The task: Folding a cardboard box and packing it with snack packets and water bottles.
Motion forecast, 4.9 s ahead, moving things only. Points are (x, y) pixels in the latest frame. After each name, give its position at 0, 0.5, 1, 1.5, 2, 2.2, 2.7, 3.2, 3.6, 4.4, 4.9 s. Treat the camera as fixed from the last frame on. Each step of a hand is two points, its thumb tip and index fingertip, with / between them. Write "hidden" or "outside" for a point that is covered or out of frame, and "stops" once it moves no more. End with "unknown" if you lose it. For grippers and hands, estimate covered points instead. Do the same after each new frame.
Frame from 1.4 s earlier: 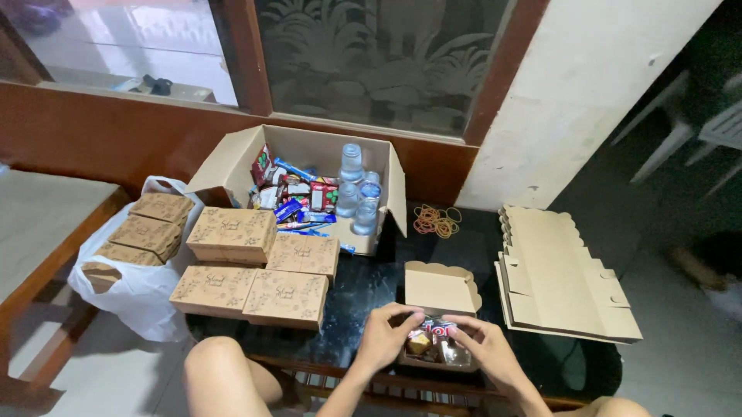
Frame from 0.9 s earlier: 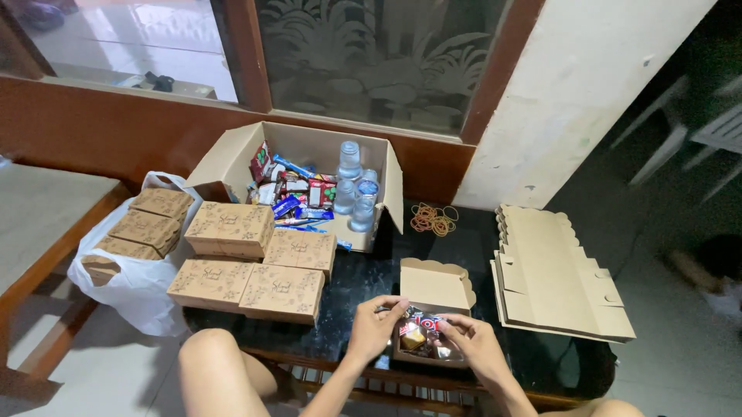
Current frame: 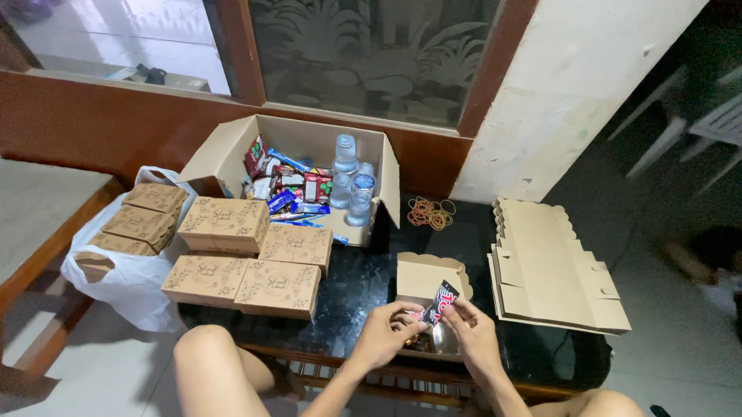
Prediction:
black TOP snack packet: (441, 303) (420, 314) (417, 308) (420, 317) (424, 324) stops
left hand: (425, 327)/(425, 312) (412, 305)/(414, 298) (400, 298)/(397, 288) (418, 324)/(418, 305) (419, 337)/(421, 325) (424, 340)/(425, 330) (418, 334)/(420, 324) (406, 325)/(409, 307) (402, 325)/(403, 301) (402, 324)/(399, 294) (406, 324)/(404, 293)
right hand: (443, 307)/(441, 301) (423, 331)/(420, 302) (430, 325)/(430, 308) (422, 339)/(422, 333) (429, 340)/(434, 342) (427, 341)/(437, 342) (437, 329)/(436, 325) (452, 322)/(451, 306) (455, 317)/(454, 304) stops

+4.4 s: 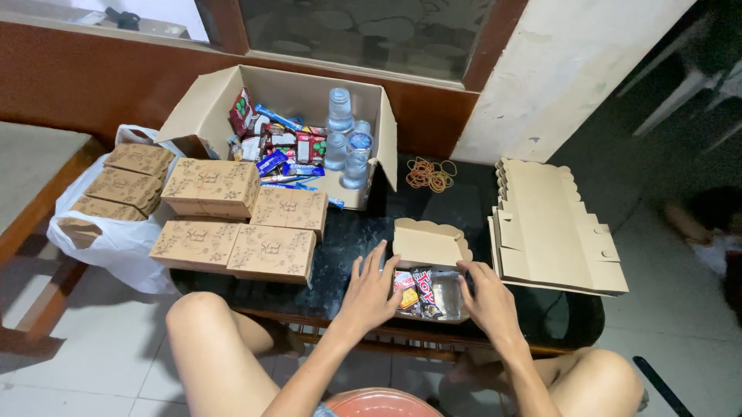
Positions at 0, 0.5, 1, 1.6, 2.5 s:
left hand: (400, 288)/(397, 258) (404, 287)/(402, 256) (401, 287)/(399, 258) (398, 286)/(397, 257) (388, 297)/(375, 306)
right hand: (460, 279)/(456, 267) (459, 280)/(458, 264) (462, 278)/(458, 263) (462, 277)/(454, 267) (354, 215)/(345, 206)

